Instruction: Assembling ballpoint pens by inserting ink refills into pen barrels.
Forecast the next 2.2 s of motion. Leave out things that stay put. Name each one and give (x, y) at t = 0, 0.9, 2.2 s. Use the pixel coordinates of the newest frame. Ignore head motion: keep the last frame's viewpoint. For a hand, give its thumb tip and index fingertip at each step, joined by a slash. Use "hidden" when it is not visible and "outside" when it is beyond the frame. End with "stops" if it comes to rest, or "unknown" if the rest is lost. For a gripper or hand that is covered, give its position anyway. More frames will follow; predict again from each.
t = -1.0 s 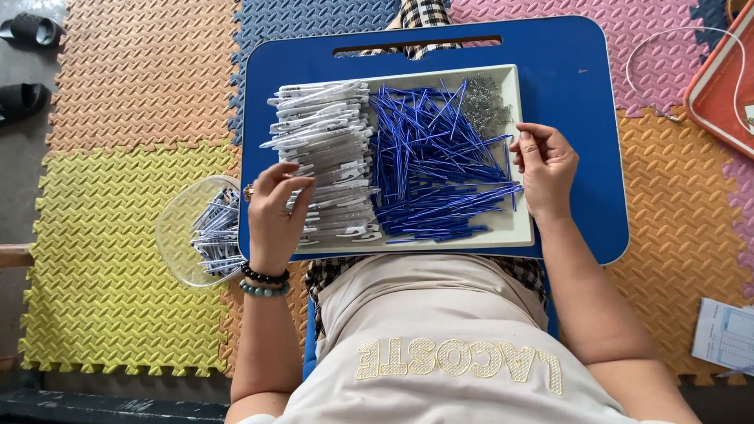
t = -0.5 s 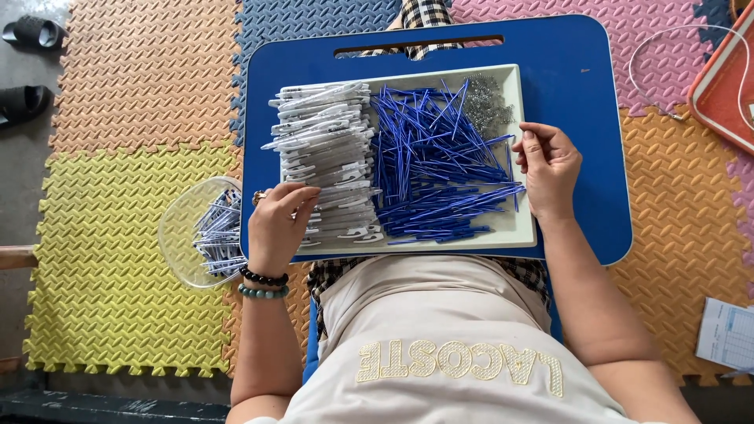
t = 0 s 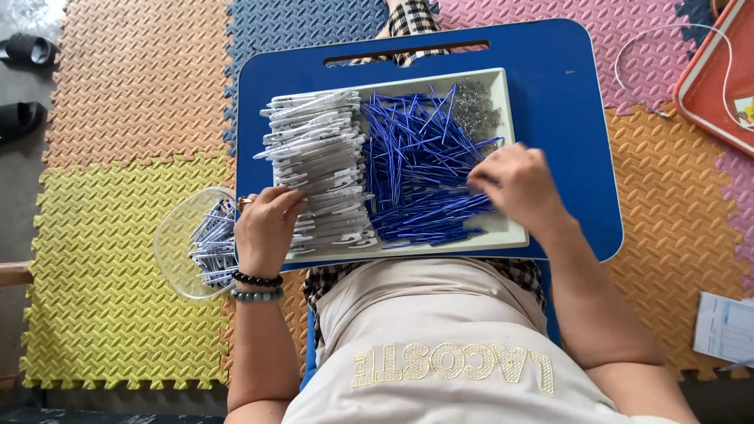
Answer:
white pen barrel: hidden (342, 198) (416, 193)
left hand: (303, 201)/(302, 196) (319, 202)/(311, 181) (412, 206)/(417, 180)
right hand: (472, 182)/(475, 180) (477, 134)/(478, 131) (436, 169)/(438, 159)

